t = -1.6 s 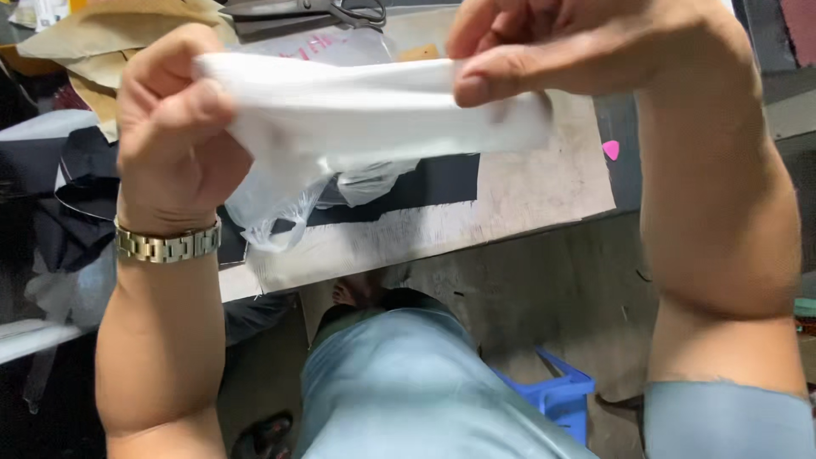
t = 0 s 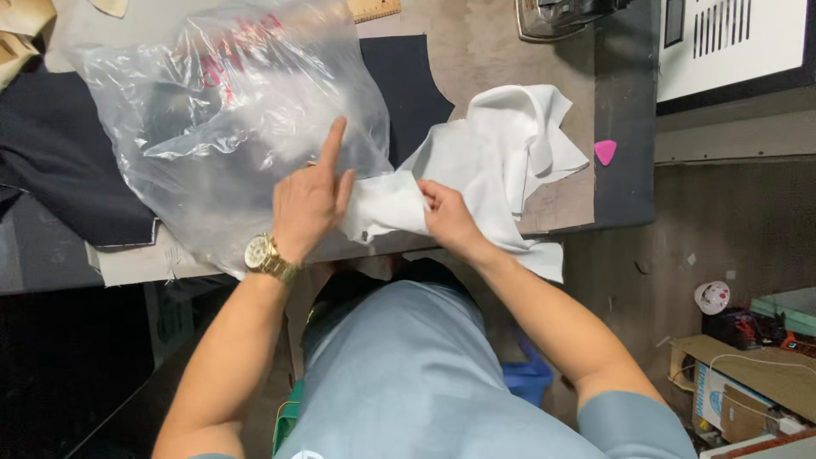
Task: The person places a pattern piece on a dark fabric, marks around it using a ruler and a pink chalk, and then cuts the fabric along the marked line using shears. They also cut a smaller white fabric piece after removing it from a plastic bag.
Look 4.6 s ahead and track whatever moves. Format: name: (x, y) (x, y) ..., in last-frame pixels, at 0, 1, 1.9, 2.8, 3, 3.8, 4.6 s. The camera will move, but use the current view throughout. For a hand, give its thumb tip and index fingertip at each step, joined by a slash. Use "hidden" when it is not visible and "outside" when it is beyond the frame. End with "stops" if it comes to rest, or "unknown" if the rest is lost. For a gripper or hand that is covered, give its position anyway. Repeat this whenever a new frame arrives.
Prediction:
clear plastic bag with red print: (229, 128) hidden (34, 23) stops
large white fabric piece: (485, 172) (469, 164) (464, 170) (458, 163) (441, 168) (487, 163) (498, 163)
right hand: (399, 214)/(397, 184) (445, 175)/(454, 173) (412, 202)/(424, 207) (355, 141)/(342, 128) (308, 180)/(328, 208) (460, 166)/(487, 144) (495, 174)/(517, 155)

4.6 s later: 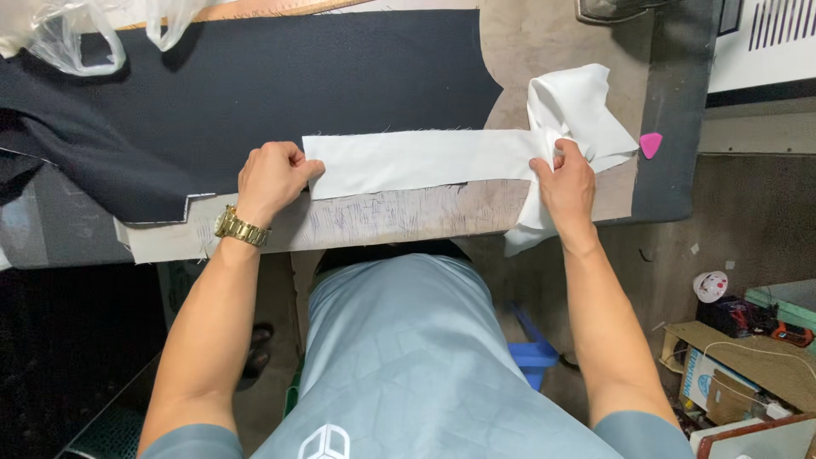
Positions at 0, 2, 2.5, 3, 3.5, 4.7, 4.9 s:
large white fabric piece: (535, 150) (549, 168) stops
large metal tailor's shears: hidden (436, 15) (501, 250) (488, 268) (474, 236) (483, 235) (486, 231)
left hand: (317, 167)/(303, 178) (309, 202)/(310, 196) (330, 193)/(320, 175) (324, 192)/(322, 176) (328, 190)/(320, 177) (324, 189)/(321, 176) (320, 189)/(323, 176)
right hand: (534, 163)/(557, 144) (445, 19)/(461, 26) (497, 295)/(503, 305) (483, 299)/(478, 313) (466, 259)/(456, 263) (475, 254)/(466, 262) (484, 256)/(472, 260)

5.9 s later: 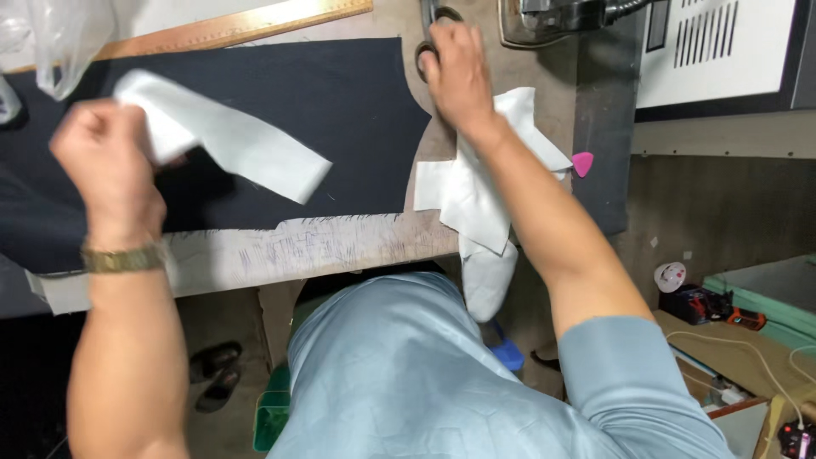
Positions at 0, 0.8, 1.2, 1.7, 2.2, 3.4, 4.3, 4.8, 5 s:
large white fabric piece: (482, 198) (507, 188) (423, 212) (418, 204) (452, 187) (165, 202) (144, 191) stops
small white fabric strip: (229, 134) (189, 8) (189, 8) (189, 8) (189, 8) (189, 8) (189, 8) (189, 8) outside
dark fabric panel: (223, 185) (259, 142) (80, 152) outside stops
large metal tailor's shears: (431, 23) (434, 44) stops
left hand: (138, 114)/(135, 116) (189, 106)/(176, 109) (1, 133)/(8, 147) (214, 207)/(214, 187) (251, 208)/(239, 210) (102, 172)/(101, 165) (345, 190)/(351, 171) (234, 70)/(233, 61) outside
right hand: (427, 56)/(431, 31) (420, 193)/(425, 199) (197, 218)/(213, 212) (431, 190)/(465, 175) (296, 219)/(277, 162) (364, 196)/(368, 186) (421, 154)/(423, 146) (388, 175)/(391, 159) (402, 167)/(402, 151)

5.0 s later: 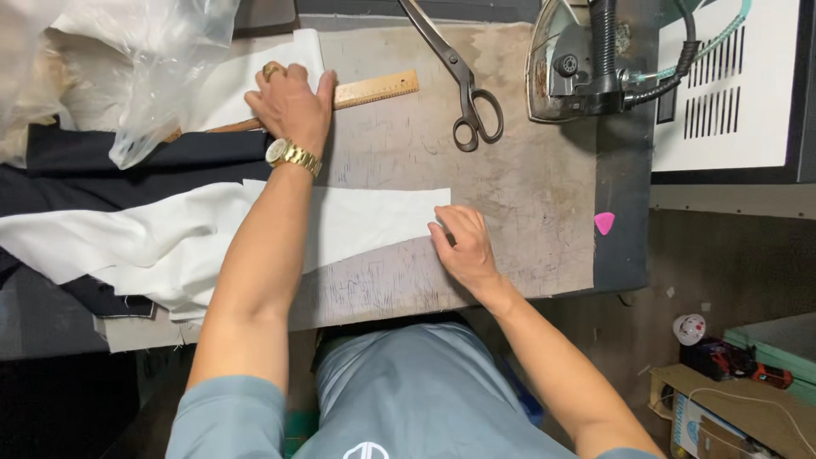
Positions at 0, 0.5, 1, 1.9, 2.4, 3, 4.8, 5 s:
small white fabric strip: (249, 79) (372, 127) (351, 214) (365, 223) (367, 220) (370, 230) stops
left hand: (331, 73)/(304, 82) (282, 159)/(273, 168) (304, 232)/(297, 227) (293, 238)/(275, 245) (299, 235)/(293, 241) (307, 238)/(311, 231) unknown
right hand: (434, 227)/(434, 213) (418, 127)/(396, 117) (421, 210)/(428, 204) (440, 222)/(449, 212) (451, 220)/(460, 208) (458, 218)/(464, 207) (407, 210)/(414, 199) (406, 207)/(412, 198)

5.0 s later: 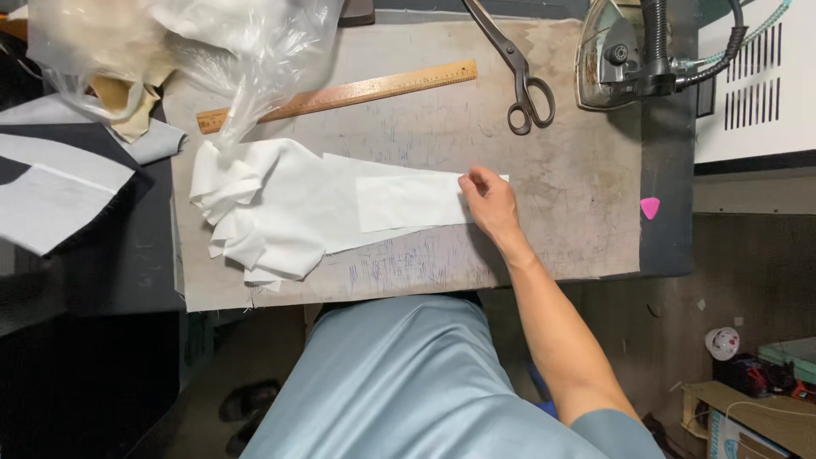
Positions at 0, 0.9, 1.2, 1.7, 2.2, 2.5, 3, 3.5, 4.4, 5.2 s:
dark fabric panel: hidden (304, 142) (304, 163) (351, 101) (372, 125) (371, 138) (371, 153) (361, 157) (373, 155) (371, 155)
right hand: (463, 180)/(467, 173) (323, 138)/(339, 156) (401, 89)/(378, 101) (506, 48)/(493, 61) (495, 139)/(497, 138) (501, 164)/(501, 157) (492, 186)/(501, 172) (513, 181)/(520, 174) (504, 142)/(518, 133) (503, 171)/(513, 153)

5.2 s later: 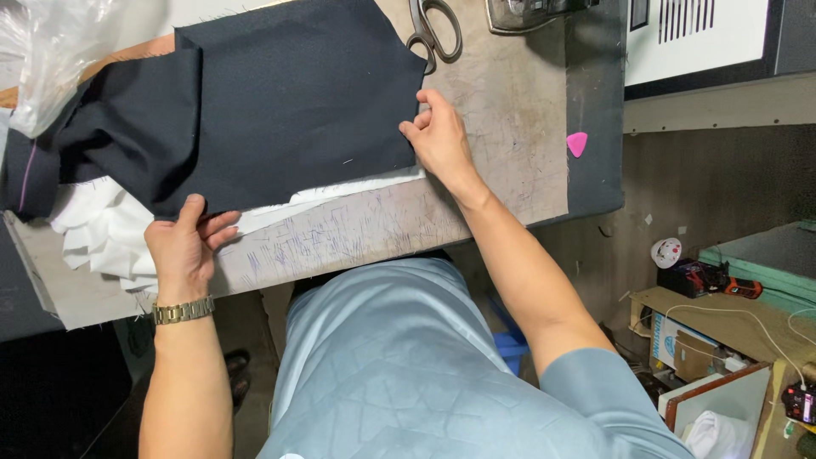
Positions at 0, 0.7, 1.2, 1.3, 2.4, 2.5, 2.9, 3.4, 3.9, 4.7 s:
large metal tailor's shears: (423, 18) (423, 18) (423, 18) (423, 18) (461, 194) (467, 209) (442, 271) (424, 238) stops
left hand: (202, 194)/(202, 217) (203, 204)/(202, 203) (253, 200)/(254, 205) (301, 167)/(303, 161) (241, 129)/(244, 116) (230, 141)/(236, 131) (309, 177)/(316, 155) (309, 175)/(312, 158) stops
right hand: (403, 125)/(414, 101) (405, 142)/(418, 118) (440, 127)/(449, 114) (446, 94)/(448, 89) (461, 237)/(458, 227) (463, 252)/(462, 244) (436, 305)/(433, 317) (420, 277)/(418, 287) (408, 277)/(413, 269) (404, 277)/(408, 274)

